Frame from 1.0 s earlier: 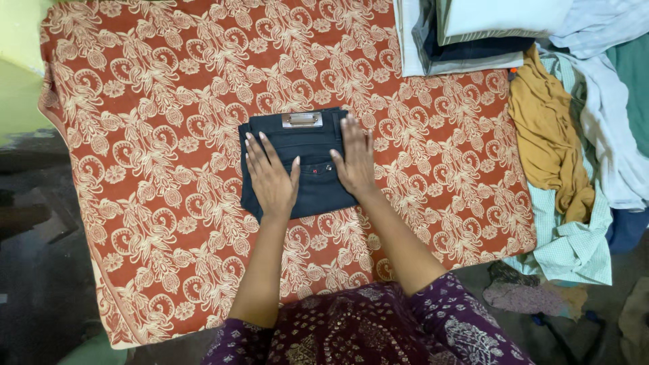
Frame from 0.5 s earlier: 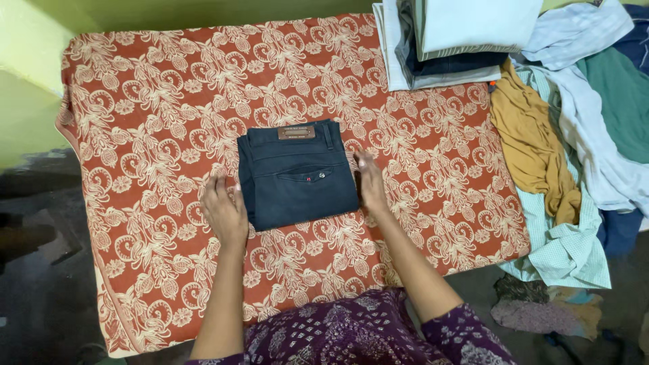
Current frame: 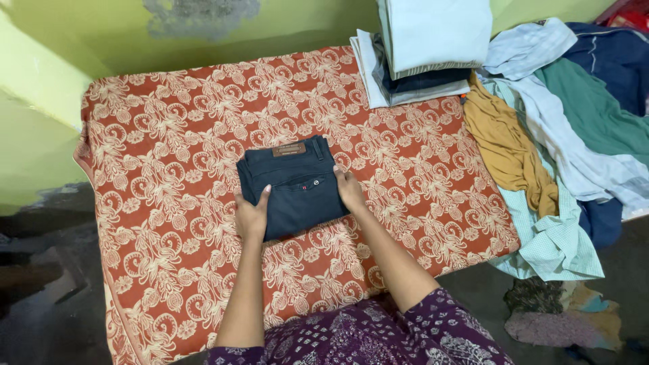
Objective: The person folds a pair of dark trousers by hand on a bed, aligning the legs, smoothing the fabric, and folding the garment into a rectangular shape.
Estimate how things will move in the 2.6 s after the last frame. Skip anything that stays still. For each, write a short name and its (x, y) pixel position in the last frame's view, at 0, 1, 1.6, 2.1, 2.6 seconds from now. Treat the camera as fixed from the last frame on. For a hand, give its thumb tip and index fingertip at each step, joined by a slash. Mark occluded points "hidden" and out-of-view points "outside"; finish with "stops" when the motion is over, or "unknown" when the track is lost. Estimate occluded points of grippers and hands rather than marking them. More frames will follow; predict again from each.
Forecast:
folded dark trousers: (293, 188) (337, 152) (417, 1) outside outside
left hand: (270, 187)/(238, 196) (308, 156)/(293, 154) outside outside outside
right hand: (338, 168)/(342, 177) (379, 136)/(379, 145) outside/(456, 11) outside/(437, 12) outside/(434, 15)

